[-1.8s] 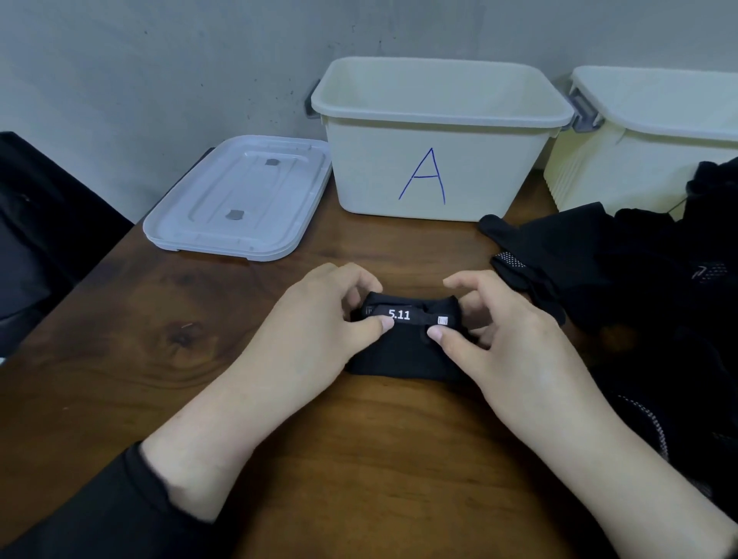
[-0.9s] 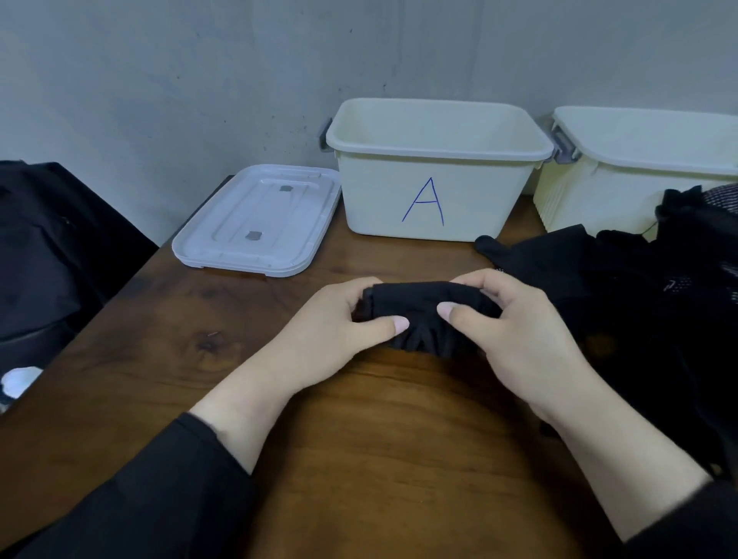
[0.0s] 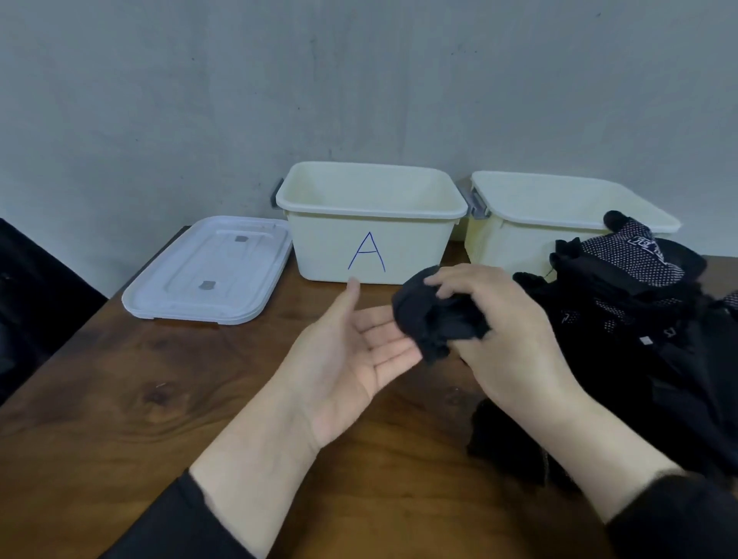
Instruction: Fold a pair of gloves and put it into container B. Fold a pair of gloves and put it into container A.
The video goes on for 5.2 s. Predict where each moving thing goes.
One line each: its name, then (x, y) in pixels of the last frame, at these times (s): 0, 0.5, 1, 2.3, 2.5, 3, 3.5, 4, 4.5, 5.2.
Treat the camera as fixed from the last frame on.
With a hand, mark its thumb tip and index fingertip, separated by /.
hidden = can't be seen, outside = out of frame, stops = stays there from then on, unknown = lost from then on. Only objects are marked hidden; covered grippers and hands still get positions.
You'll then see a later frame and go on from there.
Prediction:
pair of black 5.11 gloves: (436, 313) (445, 271) (546, 165) hidden hidden hidden hidden hidden hidden hidden
black dotted-grip glove: (505, 438) (505, 438) (505, 438) (505, 438) (505, 438) (505, 438) (507, 430) (493, 428) (430, 349) (351, 347)
black dotted-grip glove: hidden (577, 447) (577, 447) (577, 447) (577, 447) (577, 447) (577, 447) (560, 457) (511, 366) (395, 386)
left hand: (366, 285)/(413, 313) (426, 272)/(432, 248) (442, 229)/(449, 214) (468, 227)/(460, 216) (481, 228)/(482, 211) (548, 338)/(532, 295) (549, 457)/(538, 394) (485, 401)/(486, 393) (413, 340)/(426, 337) (320, 313)/(345, 322)
right hand: (448, 323)/(431, 296) (472, 249)/(433, 263) (554, 161)/(542, 162) (499, 203)/(521, 214) (522, 148)/(537, 167) (624, 307)/(624, 265) (639, 312)/(634, 319) (534, 446)/(530, 423) (511, 332)/(502, 340) (385, 379)/(395, 361)

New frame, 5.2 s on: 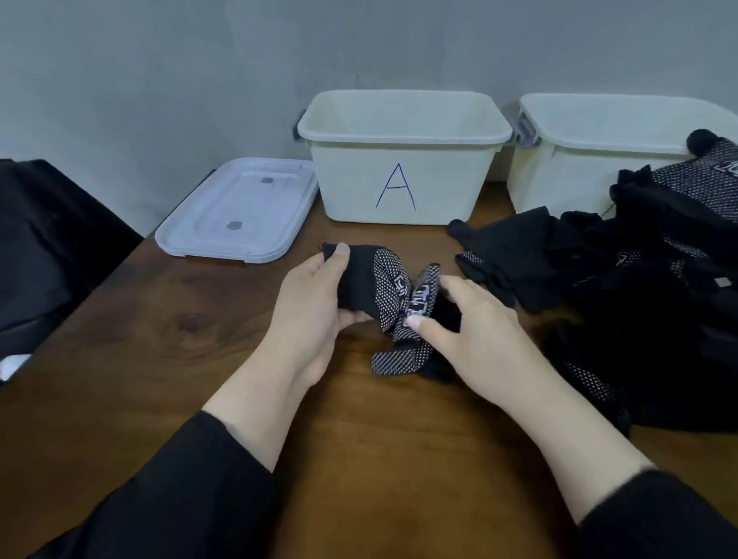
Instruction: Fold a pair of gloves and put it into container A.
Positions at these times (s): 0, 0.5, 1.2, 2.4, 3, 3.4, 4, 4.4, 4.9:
black dotted-grip glove: (375, 286) (362, 159) (381, 305) (362, 314) stops
black dotted-grip glove: (420, 325) (488, 284) (445, 334) (397, 262) (384, 193) (370, 298) stops
left hand: (341, 247)/(368, 258) (345, 113)/(341, 157) (373, 311)/(379, 268) (415, 161)/(394, 191) (363, 223)/(373, 214) (357, 348)/(352, 339) (332, 307)/(327, 281) (333, 292)/(340, 276) (362, 377)/(361, 352)
right hand: (409, 318)/(420, 301) (490, 274)/(483, 285) (456, 289)/(435, 273) (436, 192)/(449, 212) (402, 220)/(399, 213) (395, 352)/(385, 344) (385, 372)/(383, 356) (381, 371)/(382, 358) (384, 376)/(386, 366)

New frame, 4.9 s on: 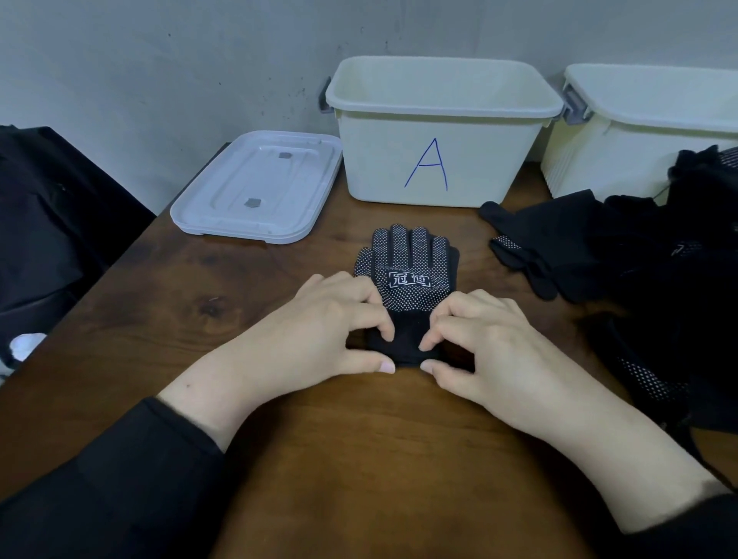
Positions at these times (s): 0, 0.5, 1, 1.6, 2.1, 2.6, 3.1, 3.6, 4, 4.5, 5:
black dotted-grip glove: (411, 302) (413, 289) (412, 287) (420, 285) (448, 294) (445, 287) (446, 278) (441, 289) (432, 287) (441, 233) (387, 239)
black dotted-grip glove: (406, 290) (409, 284) (409, 283) (415, 280) (445, 287) (444, 283) (445, 277) (441, 288) (431, 286) (439, 230) (384, 236)
left hand: (398, 369)/(395, 342) (394, 333)/(389, 339) (386, 324)/(392, 303) (401, 334)/(400, 299) (422, 306)/(413, 314) (423, 292)/(428, 286) (421, 300)/(426, 281) (419, 281)/(423, 275) (422, 309)/(423, 270) (390, 232)/(411, 255) (375, 222)/(392, 221)
right hand: (421, 368)/(421, 357) (416, 353)/(418, 342) (424, 324)/(428, 307) (427, 334)/(418, 304) (462, 315)/(481, 332) (461, 306)/(450, 287) (466, 300)/(457, 282) (464, 287)/(452, 279) (438, 313)/(428, 276) (465, 259)/(461, 221) (408, 231)/(409, 201)

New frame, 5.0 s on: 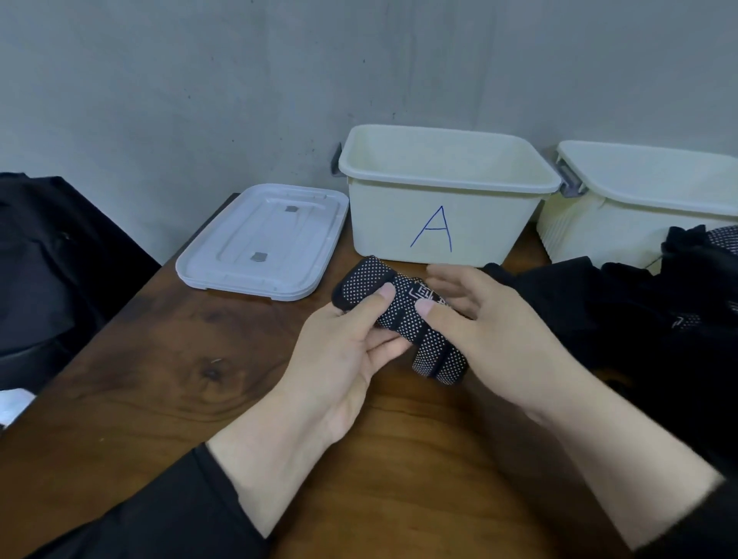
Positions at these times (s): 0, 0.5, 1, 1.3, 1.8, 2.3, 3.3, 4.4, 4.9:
black dotted-grip glove: (406, 317) (456, 199) (457, 128) (417, 176) (399, 174) hidden hidden hidden hidden
black dotted-grip glove: (404, 313) (454, 195) (456, 125) (415, 173) (398, 173) hidden hidden hidden hidden
black dotted-grip glove: (724, 240) (724, 240) (724, 240) (724, 240) (724, 240) (724, 240) outside (506, 301) (477, 416)
left hand: (389, 292)/(404, 288) (349, 214)/(349, 202) (347, 183)/(332, 151) (354, 182)/(341, 151) (363, 178)/(341, 149) (460, 236)/(443, 203) (704, 348)/(691, 298) (409, 191)/(409, 195) (426, 382)/(413, 350)
right hand: (422, 302)/(421, 269) (475, 215)/(463, 211) (459, 136)/(464, 135) (422, 187)/(432, 190) (417, 141)/(435, 161) (504, 337)/(502, 310) outside (581, 263)/(558, 256) (481, 405)/(462, 391)

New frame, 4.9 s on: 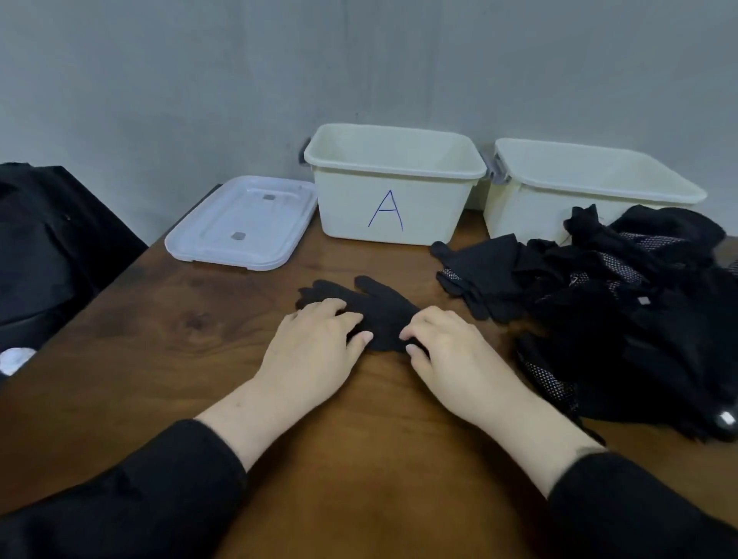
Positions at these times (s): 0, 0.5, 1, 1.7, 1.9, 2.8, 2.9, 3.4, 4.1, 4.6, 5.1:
black dotted-grip glove: (371, 313) (390, 329) (384, 330) stops
black dotted-grip glove: (482, 272) (482, 272) (482, 272) (463, 295) (459, 274) (387, 248) (360, 253) (366, 220) (392, 238) (382, 307) (380, 317)
black dotted-grip glove: hidden hidden hidden (475, 318) (462, 317) (468, 300) stops
left hand: (368, 326)/(362, 306) (367, 307)/(361, 291) (371, 319)/(368, 297) (360, 307)/(359, 291) (362, 309)/(361, 293) (378, 195)/(390, 199) (349, 183)/(364, 193) (355, 168)/(362, 181) (362, 244)/(375, 237) (359, 348)/(366, 339) (373, 363)/(370, 344)
right hand: (409, 341)/(398, 334) (457, 334)/(450, 317) (508, 295)/(499, 294) (471, 272)/(482, 267) (475, 268)/(494, 266) (473, 206)/(444, 195) (448, 276)/(430, 287) (456, 259)/(461, 246) (412, 258)/(408, 251) (412, 351)/(400, 339) (402, 379)/(396, 359)

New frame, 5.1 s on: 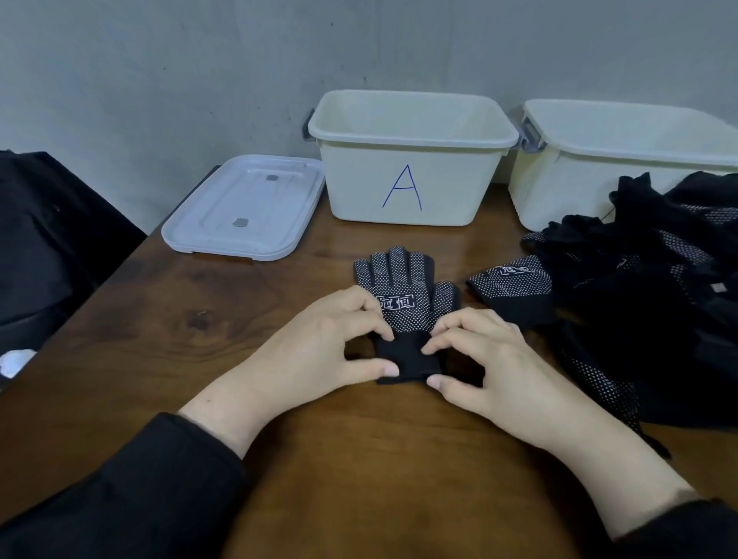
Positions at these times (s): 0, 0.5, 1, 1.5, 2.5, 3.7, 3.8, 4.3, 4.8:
black dotted-grip glove: (407, 325) (412, 324) (410, 312) (408, 306) (394, 289) (391, 219) (360, 242) (364, 232) (472, 54)
black dotted-grip glove: (402, 311) (406, 314) (404, 307) (402, 308) (394, 295) (398, 226) (367, 252) (372, 240) (477, 57)
left hand: (398, 366)/(393, 342) (395, 364)/(392, 361) (405, 365)/(400, 347) (400, 347)/(383, 346) (388, 316)/(392, 272) (325, 216)/(361, 240) (330, 218)/(380, 233) (360, 224)/(374, 214) (314, 153)/(301, 123)
right hand: (431, 382)/(423, 359) (431, 381)/(433, 374) (430, 347)/(427, 347) (431, 328)/(430, 330) (404, 331)/(393, 277) (395, 238)/(395, 213) (366, 288)/(358, 251) (383, 220)/(365, 218) (493, 34)/(476, 27)

